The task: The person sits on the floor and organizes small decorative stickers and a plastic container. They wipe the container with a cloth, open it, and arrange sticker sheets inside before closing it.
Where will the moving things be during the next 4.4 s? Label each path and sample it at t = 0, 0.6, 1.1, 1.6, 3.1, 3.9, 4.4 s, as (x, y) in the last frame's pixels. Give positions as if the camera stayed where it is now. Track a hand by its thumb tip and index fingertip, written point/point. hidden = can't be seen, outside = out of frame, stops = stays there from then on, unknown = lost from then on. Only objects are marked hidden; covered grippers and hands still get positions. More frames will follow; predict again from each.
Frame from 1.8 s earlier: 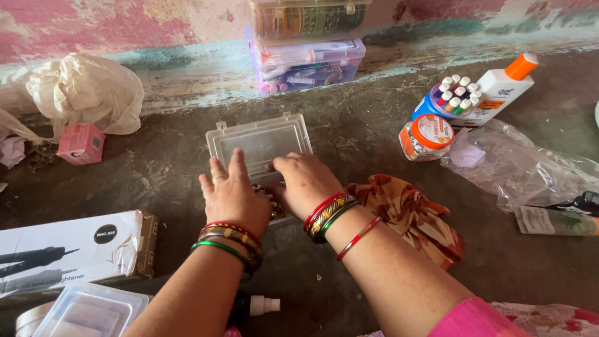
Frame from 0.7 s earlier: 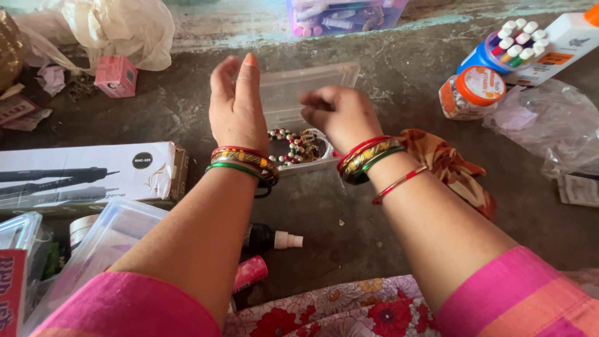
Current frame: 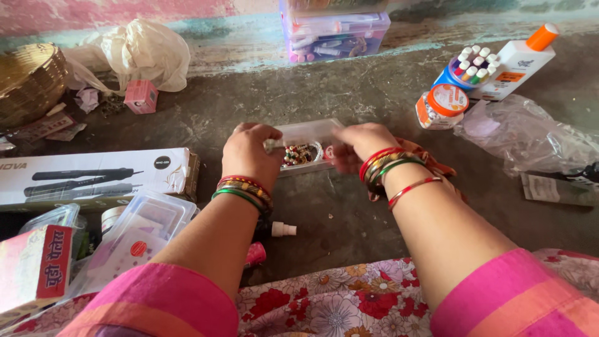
left hand: (281, 150)/(276, 136) (278, 168)/(276, 139) (271, 182)/(282, 133) (259, 175)/(275, 135) (261, 172)/(275, 140) (263, 170)/(270, 142) (256, 166)/(267, 122)
right hand: (333, 129)/(338, 133) (337, 155)/(333, 144) (332, 170)/(325, 138) (334, 172)/(321, 137) (331, 178)/(314, 133) (330, 175)/(314, 131) (325, 172)/(328, 131)

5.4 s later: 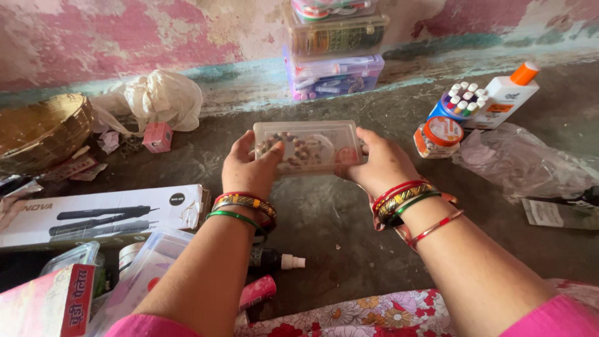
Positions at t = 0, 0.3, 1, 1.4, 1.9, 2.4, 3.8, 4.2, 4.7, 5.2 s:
clear plastic box of beads: (306, 147) (308, 136) (306, 121) (335, 73) (357, 23) (288, 65) (242, 87) (247, 83) (243, 79) (239, 80)
left hand: (280, 146)/(253, 133) (275, 147)/(250, 135) (285, 146)/(245, 120) (312, 99)/(294, 64) (333, 48)/(312, 4) (266, 87)/(247, 51) (229, 119)/(218, 98) (233, 120)/(235, 106) (247, 110)/(216, 86) (244, 107)/(214, 85)
right hand: (334, 172)/(358, 127) (341, 156)/(357, 120) (332, 147)/(351, 100) (366, 88)/(375, 59) (391, 45)/(401, 12) (323, 80)/(327, 53) (252, 116)/(253, 93) (246, 112)/(254, 89) (255, 117)/(254, 92) (255, 118)/(258, 89)

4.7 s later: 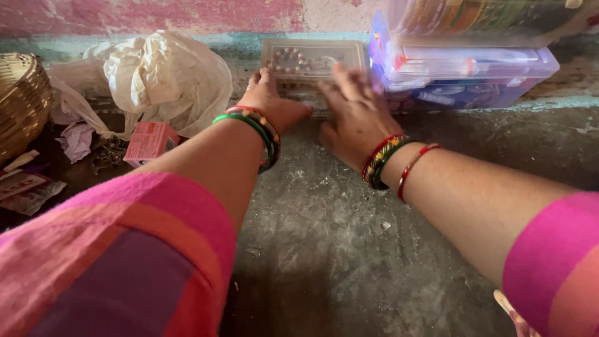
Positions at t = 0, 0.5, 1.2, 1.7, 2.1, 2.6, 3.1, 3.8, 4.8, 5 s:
clear plastic box of beads: (314, 62) (301, 75) stops
left hand: (311, 114)/(265, 67) (312, 112)/(264, 66) (570, 169)/outside unknown
right hand: (326, 131)/(329, 86) (326, 132)/(335, 81) (506, 146)/outside unknown

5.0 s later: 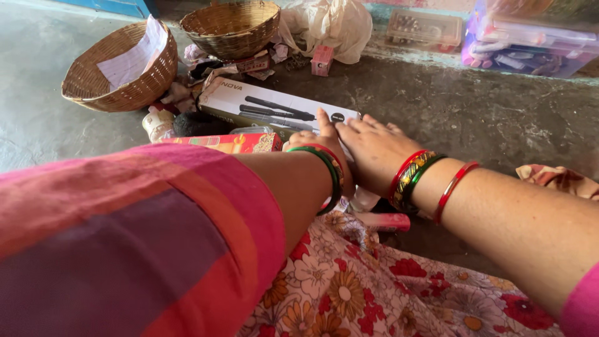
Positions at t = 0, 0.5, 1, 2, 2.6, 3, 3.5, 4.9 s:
bluish clear hinged plastic container: hidden (360, 189) (343, 111) (487, 141) (491, 158) (495, 158) (482, 133) (478, 122)
left hand: (350, 192)/(315, 106) (349, 182)/(324, 100) (365, 149)/(377, 54) (493, 179)/(523, 113) (448, 185)/(454, 106) (432, 171)/(435, 116) (421, 116)/(394, 113) (413, 143)/(406, 118)
right hand: (352, 190)/(339, 122) (346, 175)/(347, 139) (370, 133)/(375, 87) (496, 165)/(520, 136) (507, 179)/(520, 157) (554, 143)/(560, 128) (501, 146)/(501, 129) (452, 186)/(463, 139)

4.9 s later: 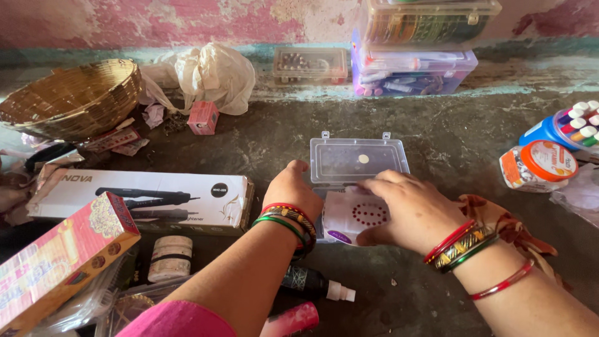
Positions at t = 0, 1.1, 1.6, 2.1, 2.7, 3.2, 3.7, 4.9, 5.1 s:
bluish clear hinged plastic container: (359, 187) (371, 192) (371, 192) (371, 192) (371, 192) (367, 201) (345, 177) (353, 131) (371, 162)
stack of bindi sticker sheets: (360, 215) (369, 216) (367, 212) (371, 209) (376, 211) (385, 188) (395, 160) (379, 218) (379, 218)
left hand: (315, 197)/(304, 168) (345, 215)/(350, 163) (344, 211)/(345, 149) (345, 203)/(354, 143) (360, 200)/(380, 138) (317, 183)/(307, 155) (295, 179)/(287, 149) (295, 161)/(290, 121) (308, 186)/(310, 146)
right hand: (361, 244)/(362, 184) (366, 244)/(383, 190) (368, 233)/(381, 184) (379, 223)/(377, 174) (381, 230)/(377, 195) (388, 206)/(398, 182) (397, 181)/(414, 157) (401, 209)/(404, 177) (449, 189)/(447, 162)

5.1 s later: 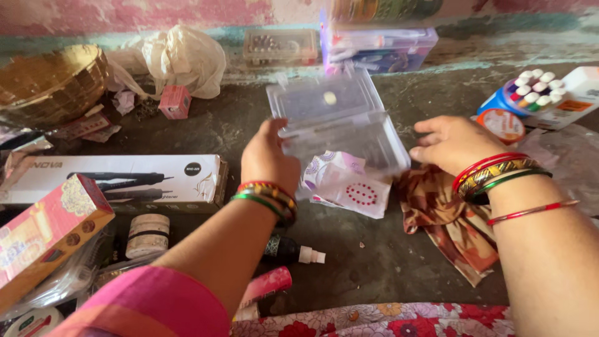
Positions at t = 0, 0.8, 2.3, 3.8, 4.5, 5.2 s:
bluish clear hinged plastic container: (335, 129) (369, 185) (348, 181) (350, 156) (346, 136) (320, 109)
orange patterned cloth: (447, 220) (457, 228) (364, 150) (344, 104) (347, 148) (322, 149)
left hand: (282, 159)/(283, 121) (332, 182)/(299, 144) (312, 182)/(301, 181) (338, 149)/(351, 109) (301, 143)/(315, 110) (287, 101)/(324, 122)
right hand: (413, 158)/(412, 134) (446, 203)/(446, 182) (377, 155)/(374, 135) (359, 141)/(353, 121) (361, 165)/(354, 143) (344, 178)/(321, 170)

